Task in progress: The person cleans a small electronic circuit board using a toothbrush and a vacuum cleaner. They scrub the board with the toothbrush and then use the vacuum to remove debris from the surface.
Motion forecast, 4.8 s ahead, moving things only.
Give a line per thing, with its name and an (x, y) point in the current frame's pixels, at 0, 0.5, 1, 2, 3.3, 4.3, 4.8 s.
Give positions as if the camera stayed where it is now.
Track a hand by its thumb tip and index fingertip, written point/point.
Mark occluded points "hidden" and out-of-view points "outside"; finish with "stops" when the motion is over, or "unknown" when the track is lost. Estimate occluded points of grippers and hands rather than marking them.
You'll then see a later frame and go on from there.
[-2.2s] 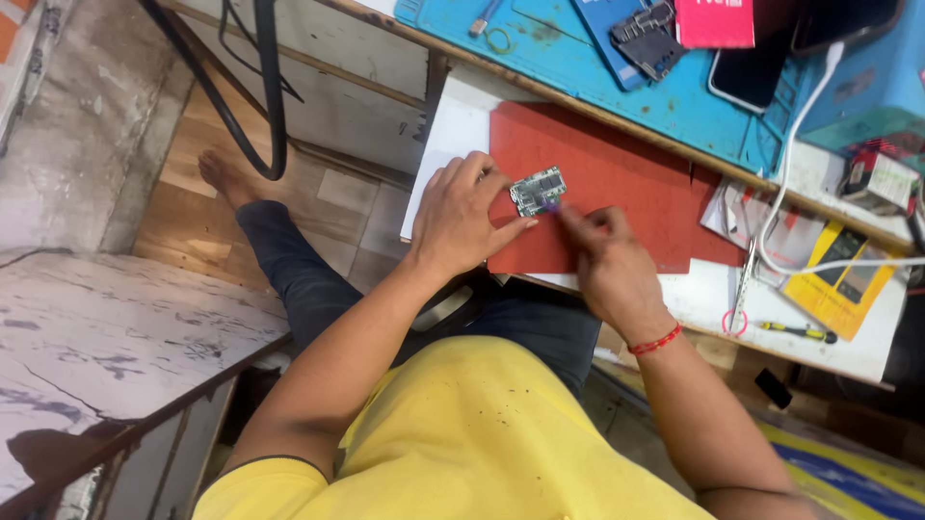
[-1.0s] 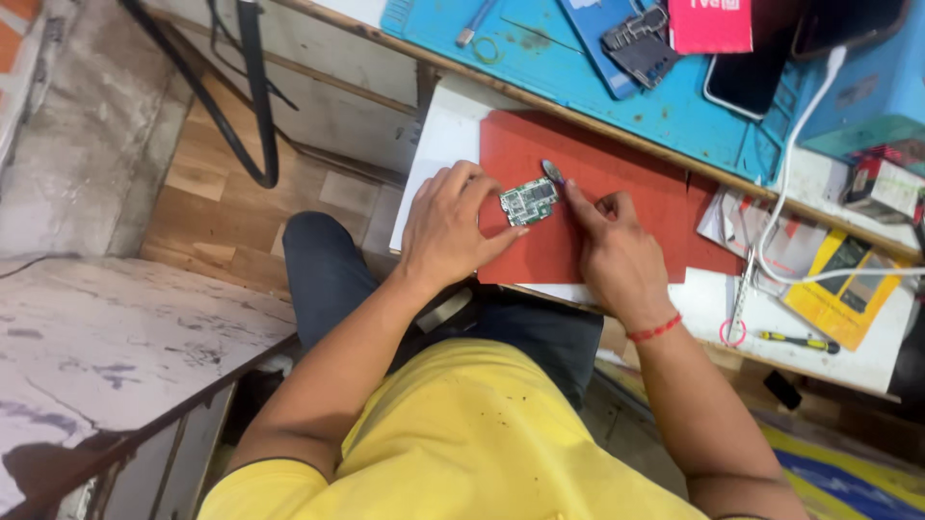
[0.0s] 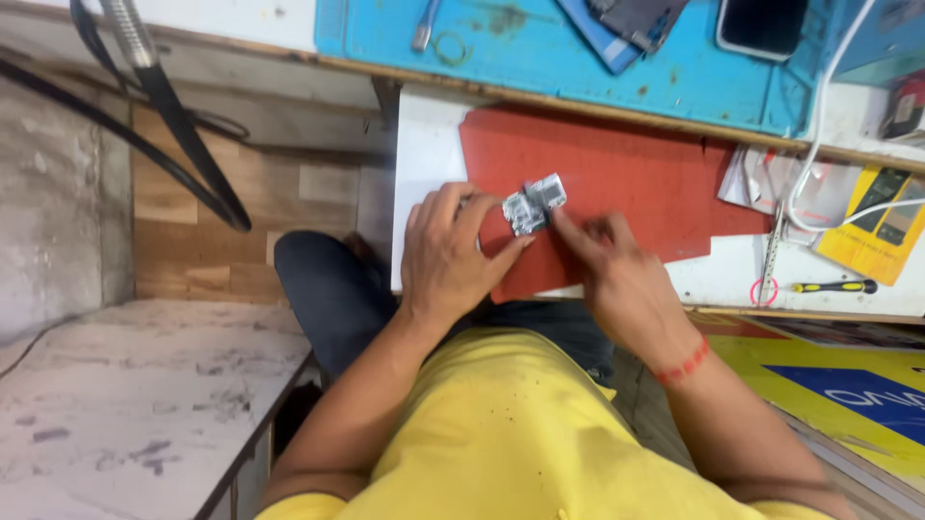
purple and teal toothbrush: (546, 211) (534, 234) (534, 232) (567, 204) (537, 209) (569, 202) (554, 200)
small green circuit board: (533, 204) (534, 216) (534, 215) (536, 220) (545, 211) (538, 206) (533, 227)
left hand: (526, 242)/(499, 201) (525, 254)/(503, 207) (523, 252)/(499, 206) (523, 255)/(503, 206) (524, 249)/(508, 208) (518, 245)/(502, 200) (519, 258)/(501, 221)
right hand: (596, 262)/(555, 208) (582, 273)/(543, 236) (588, 273)/(539, 230) (602, 256)/(578, 202) (582, 261)/(548, 205) (608, 249)/(580, 207) (599, 244)/(565, 203)

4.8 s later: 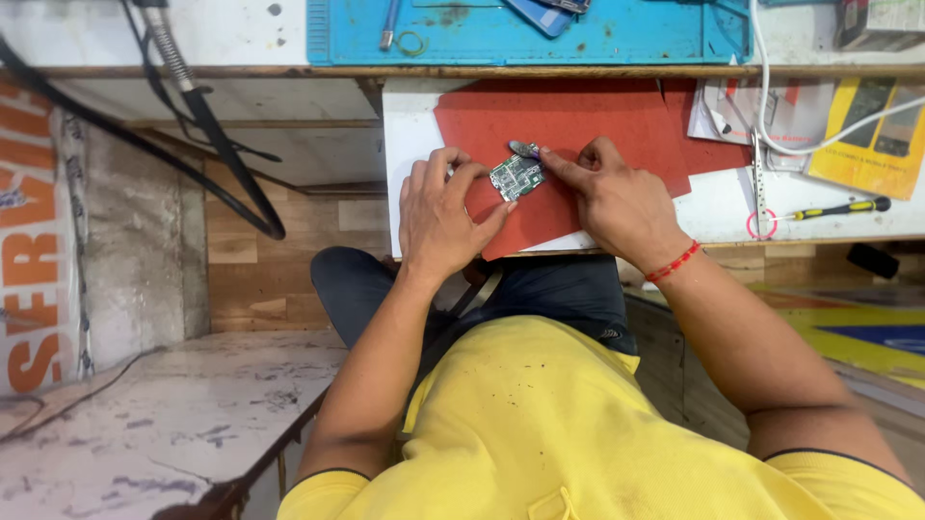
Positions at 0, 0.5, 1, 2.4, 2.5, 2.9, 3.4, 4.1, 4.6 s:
purple and teal toothbrush: (536, 152) (532, 174) (526, 188) (518, 176) (545, 138) (530, 167) (549, 142) stops
small green circuit board: (516, 176) (520, 180) (515, 171) (512, 155) stops
left hand: (508, 208)/(485, 175) (508, 213)/(486, 183) (504, 204)/(477, 171) (499, 195)/(481, 156) stops
right hand: (586, 186)/(547, 153) (576, 203)/(537, 167) (585, 226)/(538, 188) (569, 215)/(525, 177) (589, 178)/(556, 136) (582, 203)/(536, 162) (589, 182)/(558, 140) stops

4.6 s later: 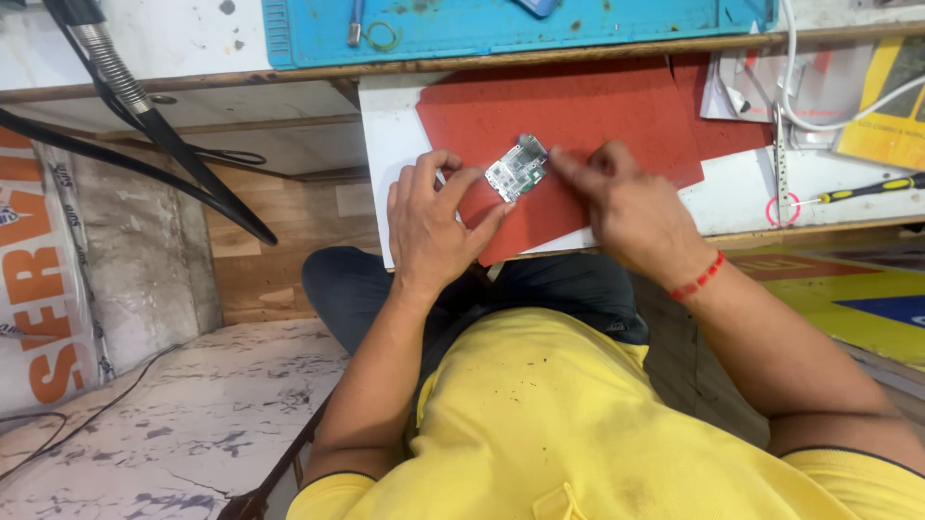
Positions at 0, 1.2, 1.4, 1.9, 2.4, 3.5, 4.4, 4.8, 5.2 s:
purple and teal toothbrush: (546, 152) (552, 149) (546, 157) (479, 155) (470, 180) (506, 205) (474, 166) (475, 175) (469, 164)
small green circuit board: (516, 169) (518, 164) (517, 164) (515, 137) (516, 173) (490, 154) (504, 170) (505, 160) (489, 139)
left hand: (507, 211)/(481, 175) (506, 208)/(482, 173) (507, 208)/(481, 173) (501, 178)/(499, 157) (477, 203)/(465, 179) (512, 243)/(495, 228) (501, 284)/(444, 280) (512, 339)/(445, 340) (438, 276)/(382, 272)
right hand: (594, 198)/(556, 152) (599, 192)/(566, 147) (599, 198)/(557, 154) (512, 219)/(499, 137) (531, 170)/(510, 136) (524, 151)/(500, 146) (535, 131)/(525, 119) (534, 141)/(519, 124) (517, 144)/(500, 124)

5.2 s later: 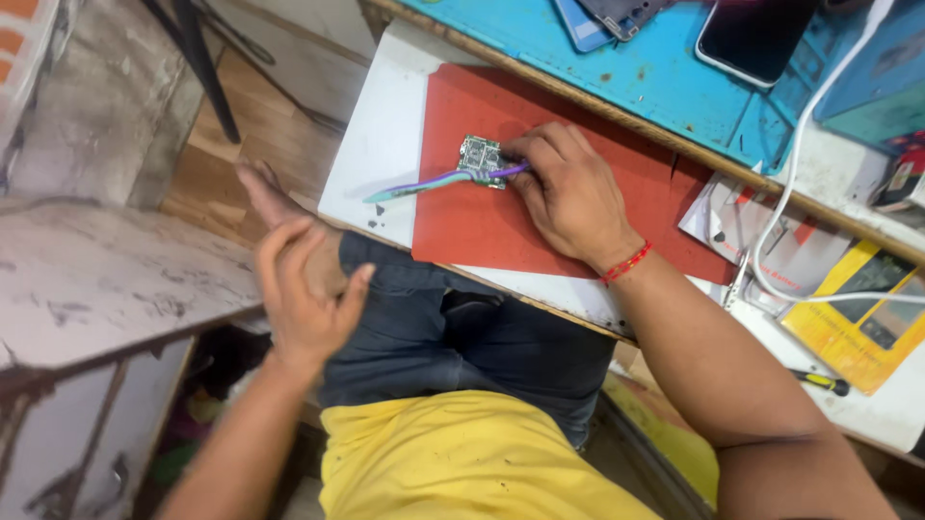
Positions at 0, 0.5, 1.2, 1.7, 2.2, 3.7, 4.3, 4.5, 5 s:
purple and teal toothbrush: (460, 175) (429, 198) (451, 215) (462, 219) (420, 187) (441, 205) (422, 183) (444, 205) (443, 205)
small green circuit board: (488, 160) (486, 162) (480, 162) (480, 163) (478, 161) (474, 161) (476, 157) (474, 160) (469, 159)
left hand: (371, 259)/(317, 225) (404, 227)/(422, 194) (422, 252)/(435, 214) (426, 260)/(445, 225) (399, 232)/(411, 198) (415, 235)/(429, 206) (406, 214)/(414, 198) (420, 235)/(430, 212) (417, 241)/(427, 213)

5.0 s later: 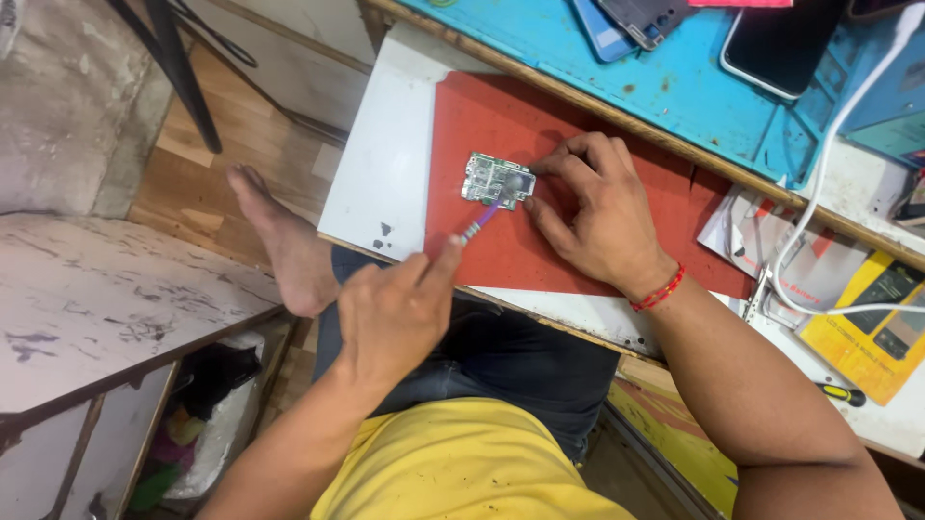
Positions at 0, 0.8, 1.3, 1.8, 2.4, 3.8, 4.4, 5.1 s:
purple and teal toothbrush: (471, 231) (456, 235) (470, 253) (477, 246) (454, 244) (450, 238) (454, 258) (461, 264)
small green circuit board: (497, 182) (497, 191) (505, 208) (496, 199) (499, 209) (491, 214) (488, 202) (486, 200)
left hand: (444, 269)/(455, 240) (436, 269)/(442, 246) (451, 278)/(456, 254) (452, 286)/(464, 256) (440, 276)/(442, 250) (427, 283)/(432, 251) (432, 288)/(441, 263) (429, 303)/(446, 267)
right hand: (533, 206)/(536, 175) (533, 215)/(534, 181) (539, 226)/(537, 192) (528, 214)/(531, 177) (536, 225)/(533, 187) (530, 228)/(522, 198) (526, 214)/(520, 182) (527, 213)/(519, 181)

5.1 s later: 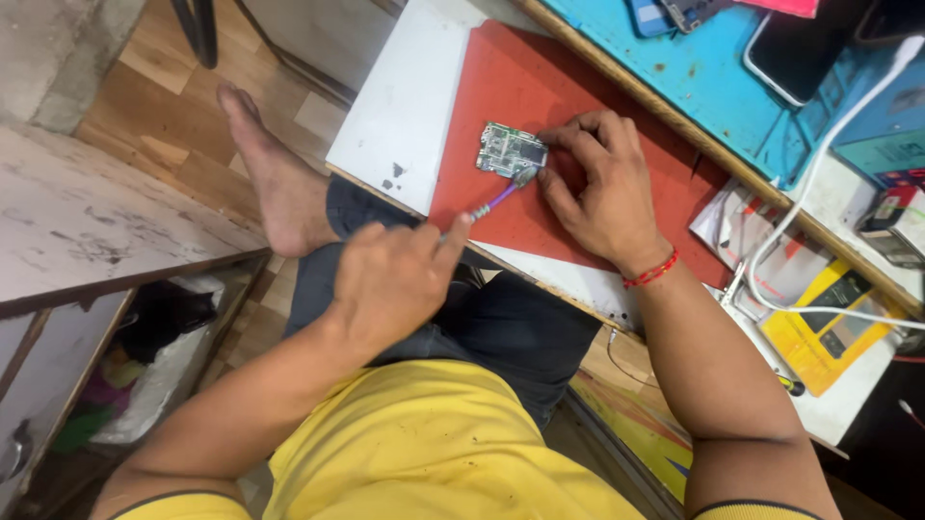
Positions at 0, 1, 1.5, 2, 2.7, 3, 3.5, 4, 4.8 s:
purple and teal toothbrush: (478, 214) (460, 180) (493, 175) (485, 194) (482, 195) (459, 174) (450, 174) (459, 186) (568, 277)
small green circuit board: (512, 152) (517, 148) (512, 150) (517, 147) (513, 134) (514, 148) (512, 155) (515, 153) (524, 199)
left hand: (439, 250)/(462, 215) (432, 224)/(447, 191) (453, 221)/(473, 182) (448, 228)/(470, 196) (446, 232)/(467, 199) (431, 214)/(442, 191) (430, 208)/(439, 182) (433, 223)/(449, 193) (524, 309)/(532, 289)
right hand: (551, 172)/(550, 136) (553, 170)/(553, 136) (550, 167)/(557, 134) (552, 170)/(562, 131) (546, 163)/(552, 126) (547, 174)/(552, 134) (545, 180)/(549, 141) (544, 179)/(546, 143) (549, 285)/(529, 261)

